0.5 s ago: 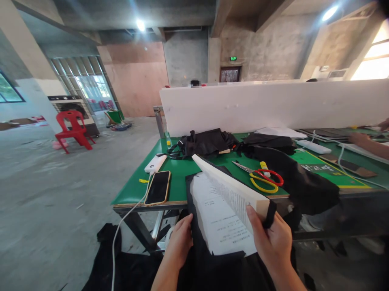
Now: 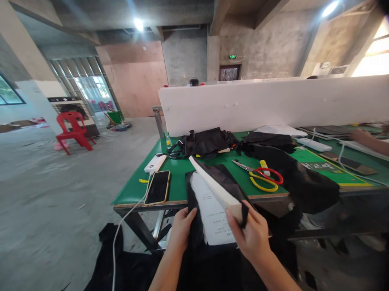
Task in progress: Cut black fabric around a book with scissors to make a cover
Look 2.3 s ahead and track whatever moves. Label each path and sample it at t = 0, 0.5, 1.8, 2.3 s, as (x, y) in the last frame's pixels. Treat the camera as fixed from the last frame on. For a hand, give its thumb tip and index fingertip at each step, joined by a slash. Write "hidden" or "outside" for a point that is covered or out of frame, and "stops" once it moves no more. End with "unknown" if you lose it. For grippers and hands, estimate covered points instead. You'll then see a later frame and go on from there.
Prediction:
book with black fabric cover: (216, 204) (220, 209) (238, 208) (233, 208)
left hand: (199, 209)/(200, 209) (192, 216)/(193, 211) unknown
right hand: (230, 214)/(230, 213) (205, 266)/(199, 232) (300, 205)/(295, 214) (279, 204)/(274, 215)

